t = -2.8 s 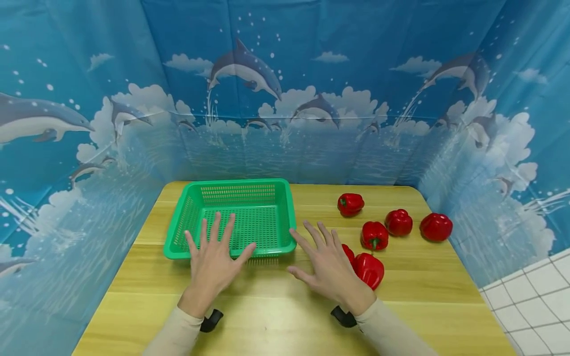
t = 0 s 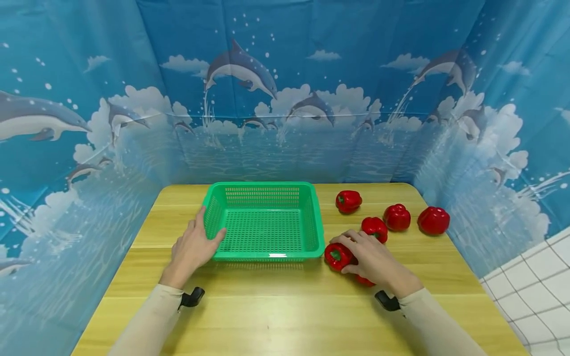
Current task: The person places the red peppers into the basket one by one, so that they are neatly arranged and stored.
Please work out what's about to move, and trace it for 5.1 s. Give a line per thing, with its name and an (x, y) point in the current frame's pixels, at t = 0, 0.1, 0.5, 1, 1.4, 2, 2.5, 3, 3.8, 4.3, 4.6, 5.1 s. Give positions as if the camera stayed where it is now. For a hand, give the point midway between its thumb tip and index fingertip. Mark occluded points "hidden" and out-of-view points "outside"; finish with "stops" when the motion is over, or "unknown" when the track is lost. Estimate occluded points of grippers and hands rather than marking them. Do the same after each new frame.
red bell pepper: (338, 256) (339, 254) (341, 234) (308, 197) (272, 196) (238, 208) (231, 208) stops
right hand: (344, 257) (344, 256) (348, 235) (312, 196) (276, 193) (243, 205) (245, 202) (281, 207) (366, 239) (373, 256) stops

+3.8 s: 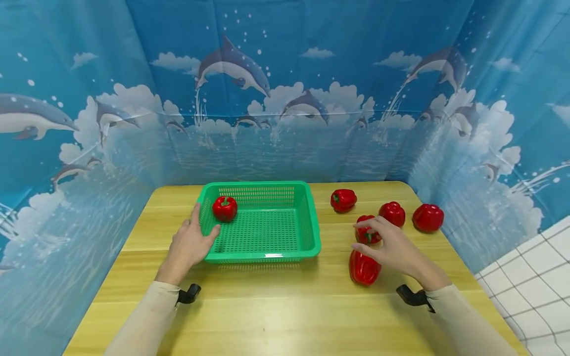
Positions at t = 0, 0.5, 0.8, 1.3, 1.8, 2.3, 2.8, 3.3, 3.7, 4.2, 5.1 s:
large red bell pepper: (364, 266) (364, 266) (365, 265) (364, 261) (358, 255) (344, 239) (325, 220) (307, 213) (293, 208) (274, 200) (250, 198)
right hand: (361, 238) (369, 254) (370, 257) (368, 253) (362, 246) (351, 231) (335, 213) (315, 207) (302, 202) (279, 196) (256, 195)

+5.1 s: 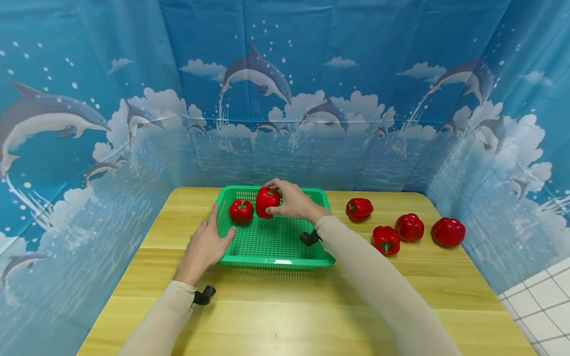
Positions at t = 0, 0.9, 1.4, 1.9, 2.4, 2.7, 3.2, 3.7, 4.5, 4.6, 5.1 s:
right hand: (273, 199) (270, 209) (273, 207) (285, 203) (316, 198) (336, 199) (356, 205) (360, 208) (357, 202) stops

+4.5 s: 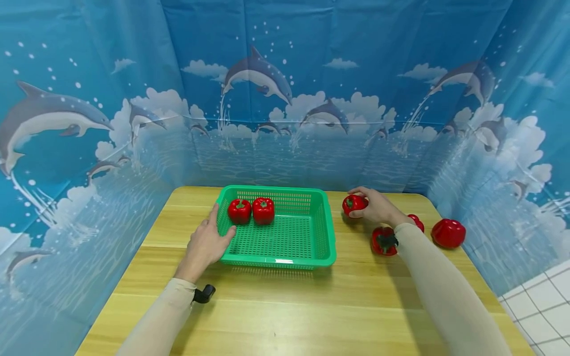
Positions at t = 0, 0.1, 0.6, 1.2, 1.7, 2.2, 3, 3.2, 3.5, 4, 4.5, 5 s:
red bell pepper: (354, 206) (354, 205) (352, 202) (346, 197) (339, 193) (327, 191) (304, 192) (299, 194) (293, 200) (288, 205) (286, 208) (285, 211)
right hand: (357, 203) (357, 202) (354, 200) (350, 196) (343, 192) (330, 190) (310, 190) (306, 192) (299, 196) (295, 202) (292, 205) (291, 209)

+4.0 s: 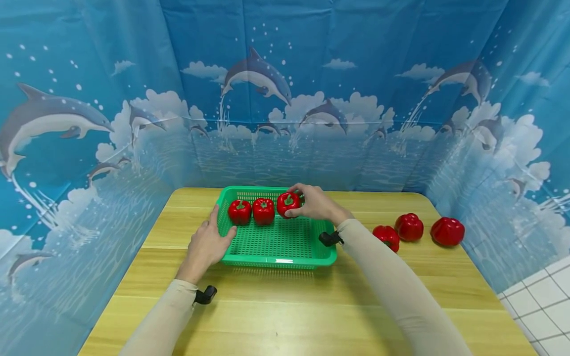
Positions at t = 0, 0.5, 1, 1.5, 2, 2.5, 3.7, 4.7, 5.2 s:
right hand: (295, 202) (292, 206) (292, 209) (291, 210) (294, 208) (299, 204) (326, 204) (377, 226) (383, 237)

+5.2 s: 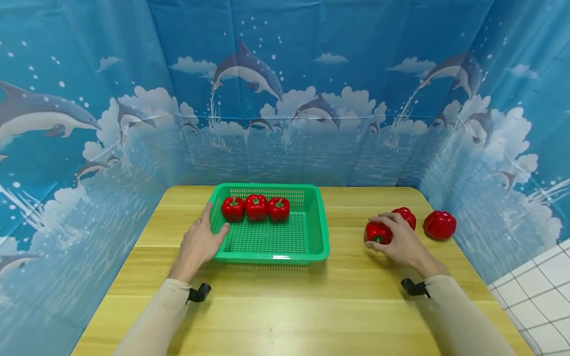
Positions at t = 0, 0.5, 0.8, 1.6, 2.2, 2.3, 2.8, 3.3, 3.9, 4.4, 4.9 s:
red bell pepper: (378, 234) (377, 234) (376, 235) (368, 233) (354, 222) (354, 219) (326, 202) (282, 204) (256, 207) (245, 217) (241, 225)
left hand: (227, 211) (227, 211) (227, 211) (227, 212) (225, 209) (224, 210) (221, 222) stops
right hand: (376, 232) (374, 234) (375, 233) (367, 231) (354, 221) (353, 218) (326, 203) (284, 205) (259, 210) (250, 219) (246, 226)

